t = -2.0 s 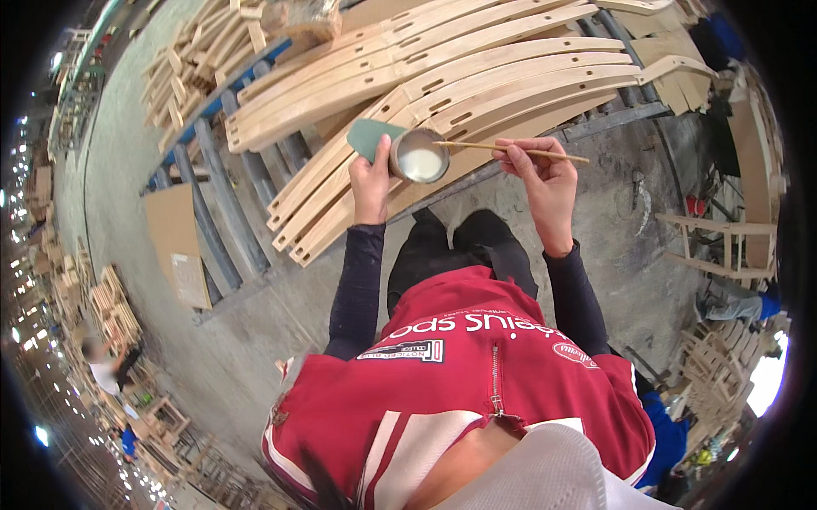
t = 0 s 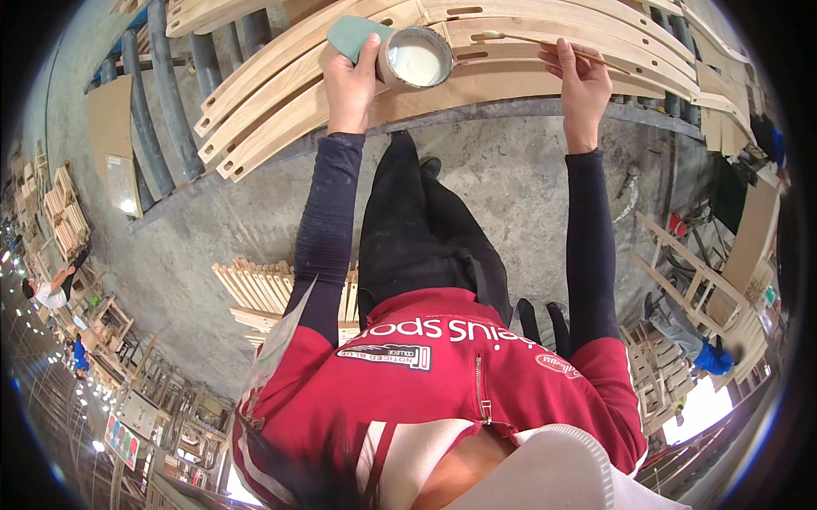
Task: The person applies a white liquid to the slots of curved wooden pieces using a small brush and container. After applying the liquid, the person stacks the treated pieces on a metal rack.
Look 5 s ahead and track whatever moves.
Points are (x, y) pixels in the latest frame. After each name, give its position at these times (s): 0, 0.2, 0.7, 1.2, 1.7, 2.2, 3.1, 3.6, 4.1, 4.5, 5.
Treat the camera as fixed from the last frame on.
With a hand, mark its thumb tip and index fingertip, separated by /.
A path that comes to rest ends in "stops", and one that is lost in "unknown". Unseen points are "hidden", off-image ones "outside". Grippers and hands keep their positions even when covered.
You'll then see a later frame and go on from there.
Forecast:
small round glue cup: (416, 57) (411, 53) (415, 53) (416, 54) (420, 54) (412, 53) (415, 43) (415, 36) (419, 40) (401, 57) (391, 68)
thin wooden glue brush: (557, 47) (548, 42) (552, 38) (530, 32) (528, 33) (540, 34) (506, 46) (497, 48) (498, 33) (530, 9) (524, 6)
flat green sanding pad: (356, 37) (351, 33) (355, 33) (357, 33) (361, 31) (356, 28) (350, 6) (349, 1) (358, 4) (337, 24) (327, 38)
left hand: (373, 36)/(380, 44) (369, 32)/(376, 37) (371, 31)/(380, 37) (375, 31)/(383, 39) (378, 31)/(387, 42) (370, 29)/(380, 42) (371, 11)/(379, 24) (368, 3)/(378, 20) (374, 9)/(381, 23) (356, 26)/(368, 40) (342, 39)/(356, 52)
right hand: (564, 43)/(562, 42) (558, 37)/(556, 37) (561, 33)/(559, 33) (522, 29)/(529, 28) (517, 31)/(519, 29) (545, 33)/(544, 29) (521, 42)/(517, 39) (521, 40)/(516, 41) (530, 27)/(520, 30) (541, 2)/(542, 5) (518, 1)/(521, 4)

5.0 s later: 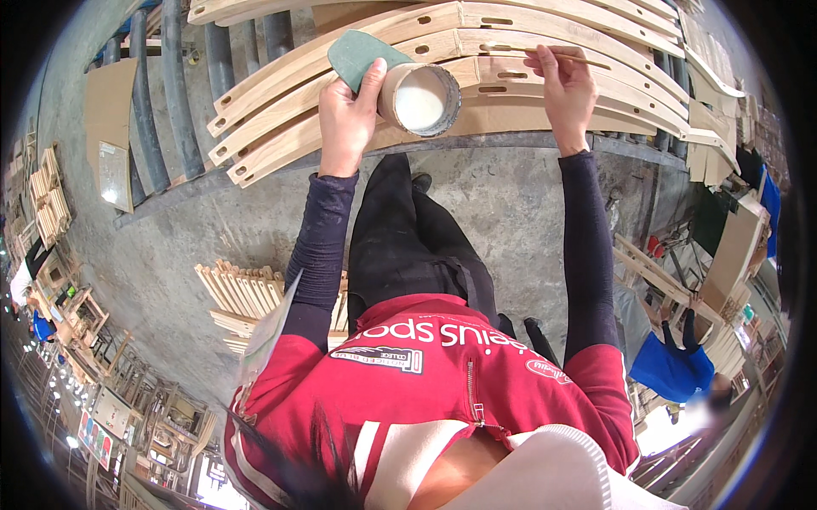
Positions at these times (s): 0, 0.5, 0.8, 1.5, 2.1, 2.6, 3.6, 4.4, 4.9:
small round glue cup: (420, 98) (408, 99) (408, 96) (421, 64) (439, 58) (429, 65) (410, 79) (384, 65) (419, 17)
thin wooden glue brush: (549, 54) (538, 54) (535, 51) (536, 74) (524, 69) (561, 36) (534, 26) stops
flat green sanding pad: (361, 59) (350, 62) (348, 59) (358, 17) (380, 12) (374, 22) (355, 39) (324, 31) outside
left hand: (379, 63)/(387, 76) (368, 67)/(374, 76) (367, 64)/(375, 70) (379, 24)/(385, 43) (398, 18)/(403, 41) (392, 29)/(395, 53) (371, 46)/(376, 59) (340, 33)/(350, 46) outside/(372, 9)
right hand: (545, 48)/(545, 51) (534, 52)/(537, 53) (527, 49)/(532, 51) (544, 73)/(542, 70) (543, 65)/(535, 64) (578, 36)/(573, 36) (526, 24)/(530, 25) (534, 23)/(533, 22) (527, 25)/(526, 24)

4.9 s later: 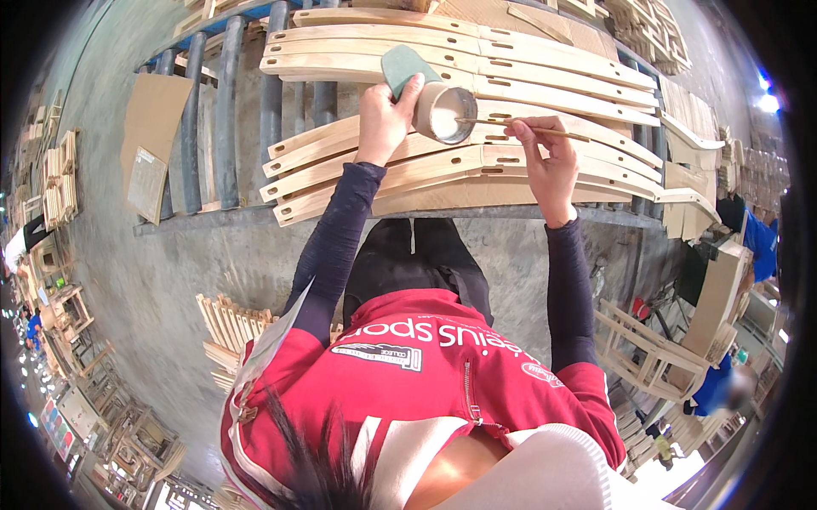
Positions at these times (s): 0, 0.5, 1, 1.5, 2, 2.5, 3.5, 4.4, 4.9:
small round glue cup: (446, 112) (461, 98) (448, 96) (432, 111) (428, 111) (427, 110) (452, 86) (440, 92) (431, 95)
thin wooden glue brush: (523, 126) (525, 107) (553, 86) (539, 81) (523, 72) (525, 73) (524, 91) (544, 60) (533, 56)
flat green sanding pad: (406, 69) (420, 55) (408, 60) (388, 77) (384, 78) (383, 78) (409, 47) (395, 59) (385, 64)
left hand: (420, 78)/(411, 99) (437, 63)/(433, 80) (423, 66)/(420, 83) (403, 80)/(404, 95) (398, 81)/(400, 98) (398, 80)/(399, 100) (426, 53)/(424, 70) (410, 65)/(409, 79) (401, 66)/(402, 87)
right hand: (521, 125)/(521, 123) (544, 106)/(540, 105) (562, 79)/(558, 82) (539, 76)/(542, 81) (519, 71)/(523, 75) (518, 69)/(522, 74) (519, 88)/(517, 91) (549, 53)/(552, 58) (532, 49)/(538, 56)

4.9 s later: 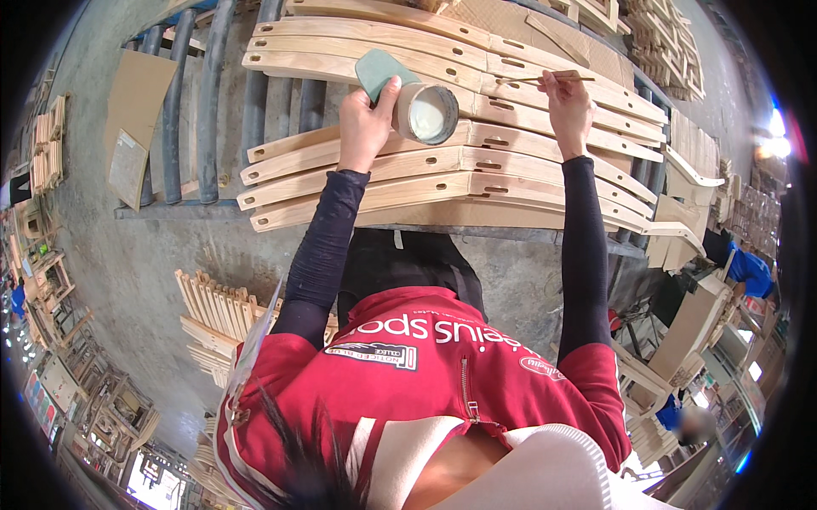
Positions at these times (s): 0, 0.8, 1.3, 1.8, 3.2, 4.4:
small round glue cup: (426, 112) (422, 113) (422, 112) (446, 103) (422, 116) (402, 121)
thin wooden glue brush: (545, 79) (531, 74) (546, 83) (524, 119) (556, 66) (537, 53)
flat green sanding pad: (380, 73) (376, 75) (375, 73) (403, 54) (377, 76) (354, 87)
left hand: (397, 78)/(396, 98) (392, 80)/(391, 96) (392, 78)/(390, 98) (420, 65)/(415, 79) (393, 82)/(395, 94) (370, 88)/(374, 105)
right hand: (546, 73)/(550, 80) (528, 70)/(531, 75) (545, 77)/(547, 77) (521, 118)/(521, 117) (558, 58)/(561, 64) (534, 47)/(538, 51)

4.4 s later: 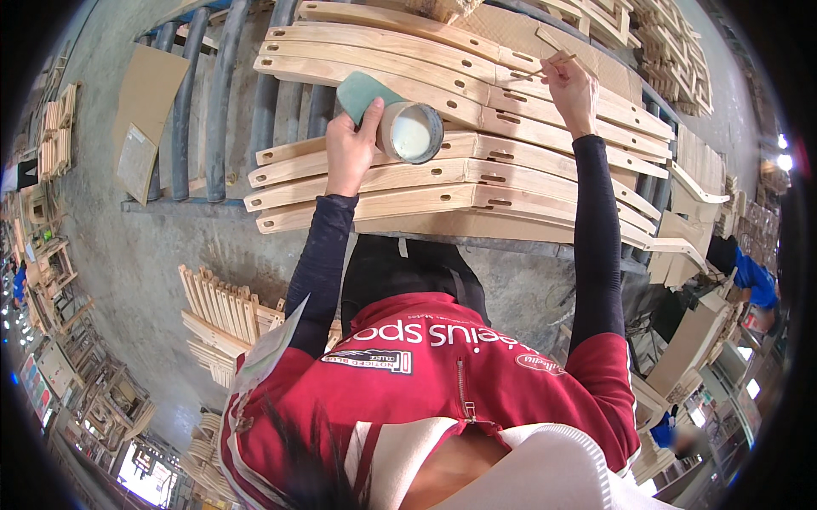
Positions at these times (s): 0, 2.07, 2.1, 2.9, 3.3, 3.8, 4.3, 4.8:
small round glue cup: (410, 131) (536, 290) (540, 293) (569, 287) (542, 271) (457, 235) (427, 217) (423, 200)
thin wooden glue brush: (546, 68) (614, 304) (615, 305) (633, 276) (619, 277) (537, 260) (488, 232) (484, 208)
flat green sanding pad: (364, 96) (529, 260) (533, 264) (562, 256) (520, 246) (412, 207) (385, 176) (381, 162)
left hand: (380, 98)/(383, 114) (535, 271)/(531, 271) (539, 273)/(536, 273) (570, 268)/(564, 266) (531, 252)/(528, 256) (429, 214)/(432, 217) (400, 187)/(403, 191) (395, 172)/(396, 186)
right hand: (544, 62)/(548, 65) (616, 315)/(616, 304) (616, 314)/(617, 304) (636, 294)/(633, 282) (629, 281)/(625, 274) (540, 260)/(540, 256) (480, 229)/(483, 227) (497, 206)/(491, 201)

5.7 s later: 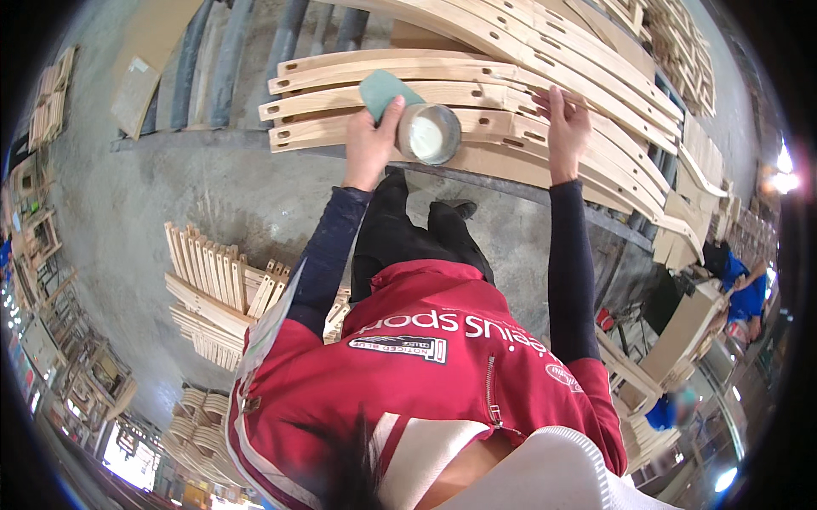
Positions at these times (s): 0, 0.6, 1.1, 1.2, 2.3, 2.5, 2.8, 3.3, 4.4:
small round glue cup: (428, 133) (423, 138) (416, 139) (416, 139) (417, 147) (443, 161) (500, 200) (559, 249) (589, 219)
thin wooden glue brush: (543, 93) (535, 86) (531, 79) (529, 77) (526, 82) (580, 115) (638, 199) (631, 268) (635, 261)
flat green sanding pad: (386, 93) (381, 97) (373, 99) (373, 99) (370, 108) (402, 116) (481, 151) (555, 213) (587, 185)
left hand: (402, 99)/(402, 113) (394, 103)/(398, 119) (387, 105)/(391, 118) (386, 105)/(390, 118) (386, 116)/(390, 125) (420, 127)/(419, 134) (492, 167)/(486, 177) (561, 225)/(554, 232) (593, 195)/(585, 201)
right hand: (556, 89)/(553, 90) (548, 82)/(546, 84) (529, 76)/(530, 80) (523, 75)/(527, 78) (525, 84)/(525, 81) (571, 113)/(572, 105) (647, 216)/(644, 206) (636, 277)/(634, 269) (641, 267)/(639, 261)

